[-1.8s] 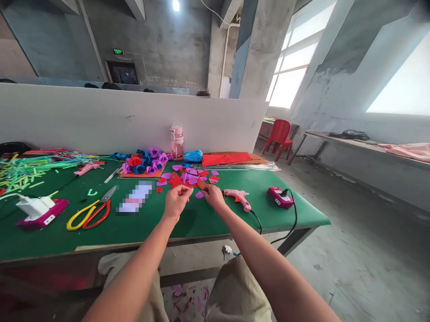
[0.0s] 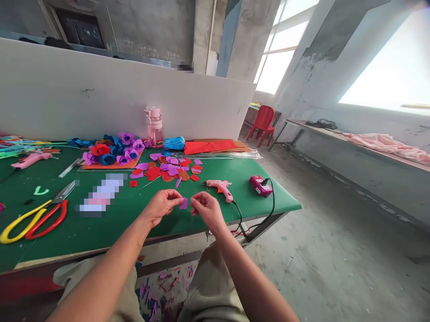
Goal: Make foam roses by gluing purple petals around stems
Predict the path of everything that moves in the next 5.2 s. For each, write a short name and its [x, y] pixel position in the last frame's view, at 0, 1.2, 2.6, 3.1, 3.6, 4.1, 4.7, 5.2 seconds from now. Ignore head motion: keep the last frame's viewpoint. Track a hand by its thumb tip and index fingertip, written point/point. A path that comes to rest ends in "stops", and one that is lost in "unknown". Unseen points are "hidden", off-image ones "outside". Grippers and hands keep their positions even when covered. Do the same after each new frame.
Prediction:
purple foam petal: [183, 204] [176, 212] stops
pink hot glue gun: [221, 187] [209, 199] [194, 205] stops
left hand: [186, 199]/[180, 202] [175, 209]/[175, 210] stops
right hand: [194, 196]/[196, 199] [209, 204]/[210, 209] [196, 212]/[195, 211] [194, 213]/[192, 209] [194, 213]/[193, 211] [197, 211]/[197, 211] [199, 211]/[198, 207] [197, 211]/[196, 207]

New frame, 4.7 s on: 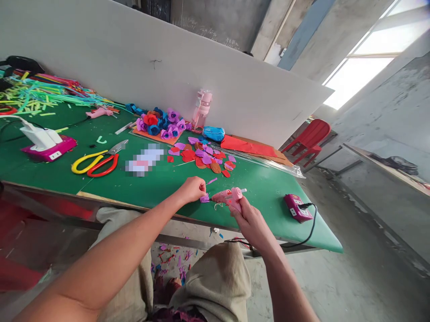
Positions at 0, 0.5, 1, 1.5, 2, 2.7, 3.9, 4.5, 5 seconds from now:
purple foam petal: [204, 199] [204, 198] [203, 198] [203, 197] [205, 198] [206, 200] [211, 203] [237, 178] [228, 173]
thin stem with purple bud: [206, 184] [206, 185] [206, 185] [206, 185] [207, 185] [207, 185] [211, 185] [214, 175] [215, 179]
pink hot glue gun: [230, 198] [230, 197] [225, 198] [226, 197] [231, 198] [248, 203] [293, 210] stops
left hand: [204, 195]/[204, 196] [204, 195]/[204, 196] [203, 194]/[204, 196] [203, 195]/[204, 196] [205, 195]/[204, 196] [206, 195]/[206, 196] [216, 196]/[212, 198] [216, 176]/[215, 181] [219, 179]/[216, 184]
right hand: [233, 207]/[230, 202] [232, 206]/[229, 201] [227, 207]/[224, 203] [227, 207]/[225, 204] [232, 206]/[230, 204] [247, 207]/[246, 212] [217, 198]/[211, 205] [242, 176]/[233, 177] [234, 171]/[225, 177]

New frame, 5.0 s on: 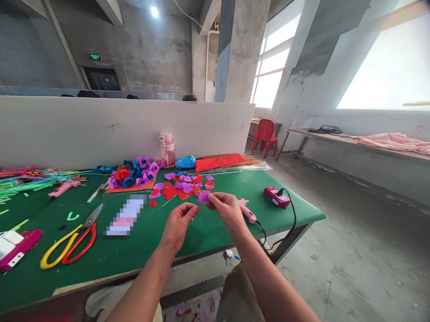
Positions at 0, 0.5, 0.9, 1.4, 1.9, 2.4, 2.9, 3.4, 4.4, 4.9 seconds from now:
right hand: [208, 194]/[204, 202] [207, 197]/[205, 206] [206, 197]/[203, 205] [206, 197]/[202, 204] [207, 197]/[202, 204] [200, 207]/[197, 200] [201, 205]/[202, 200] [202, 213]/[203, 202] [201, 215]/[203, 211] [198, 213]/[201, 210]

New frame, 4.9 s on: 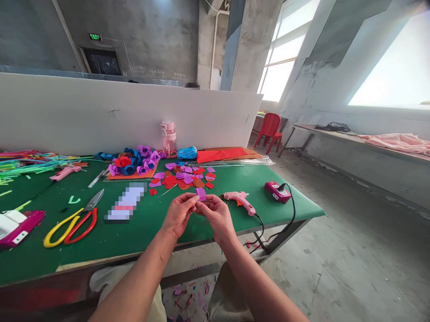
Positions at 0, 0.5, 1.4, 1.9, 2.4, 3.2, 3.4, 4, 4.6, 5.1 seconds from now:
left hand: [199, 197]/[198, 198] [199, 197]/[197, 199] [200, 197]/[200, 198] [202, 199]/[201, 200] [201, 199]/[201, 199] [203, 201]/[202, 200] [203, 200]/[202, 200] [205, 201]/[204, 200] stops
right hand: [197, 202]/[201, 200] [200, 201]/[200, 202] [203, 199]/[204, 201] [203, 200]/[205, 204] [203, 200]/[205, 203] [204, 204]/[204, 208] [205, 205]/[204, 209] [206, 206]/[205, 210] [206, 210]/[207, 211] [206, 209]/[205, 213]

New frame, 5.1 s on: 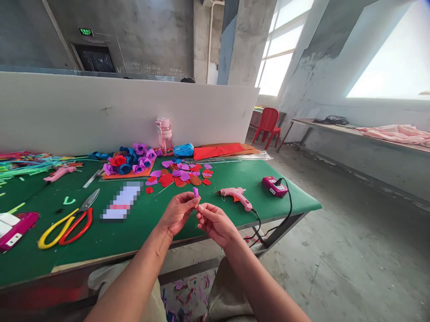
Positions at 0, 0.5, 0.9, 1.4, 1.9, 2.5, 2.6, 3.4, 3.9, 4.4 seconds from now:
purple foam petal: [196, 192] [197, 192] [195, 193] [198, 192] [201, 194] [207, 198] [206, 199] [207, 197] [208, 199] [208, 202]
left hand: [201, 200]/[198, 200] [201, 200]/[203, 197] [201, 200]/[199, 204] [202, 200]/[202, 201] [203, 201]/[201, 205] [207, 205]/[205, 208] [207, 205]/[205, 209] [207, 206]/[205, 210] [207, 208]/[208, 212] [208, 210]/[207, 217]
right hand: [200, 206]/[200, 211] [201, 207]/[201, 209] [200, 211]/[200, 212] [201, 207]/[200, 210] [212, 198]/[211, 199] [211, 200]/[210, 201] [210, 201]/[210, 201] [221, 193]/[219, 195] [206, 204]/[206, 203] [209, 207]/[207, 204]

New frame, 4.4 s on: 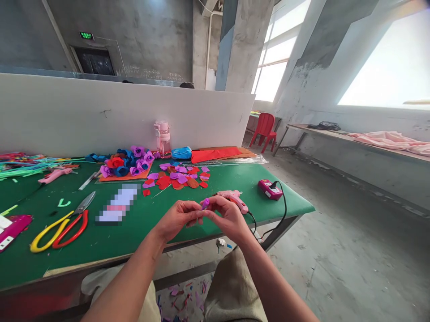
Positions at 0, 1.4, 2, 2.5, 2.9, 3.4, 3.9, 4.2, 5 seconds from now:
purple foam petal: [205, 204] [199, 188] [194, 186] [190, 191] [187, 191] [192, 188] [187, 192] [189, 192] [195, 193]
thin stem with purple bud: [200, 210] [198, 200] [192, 200] [189, 206] [186, 206] [190, 201] [186, 209] [190, 210] [193, 210]
left hand: [205, 212]/[204, 219] [201, 203]/[201, 207] [197, 204]/[199, 205] [193, 211]/[195, 212] [190, 209]/[191, 211] [194, 208]/[192, 210] [192, 209]/[189, 211] [195, 205]/[192, 208] [199, 209]/[199, 212]
right hand: [206, 209]/[204, 206] [197, 195]/[194, 199] [192, 195]/[192, 198] [186, 200]/[187, 202] [183, 199]/[184, 200] [190, 197]/[188, 201] [183, 202]/[183, 204] [190, 204]/[188, 199] [197, 200]/[190, 202]

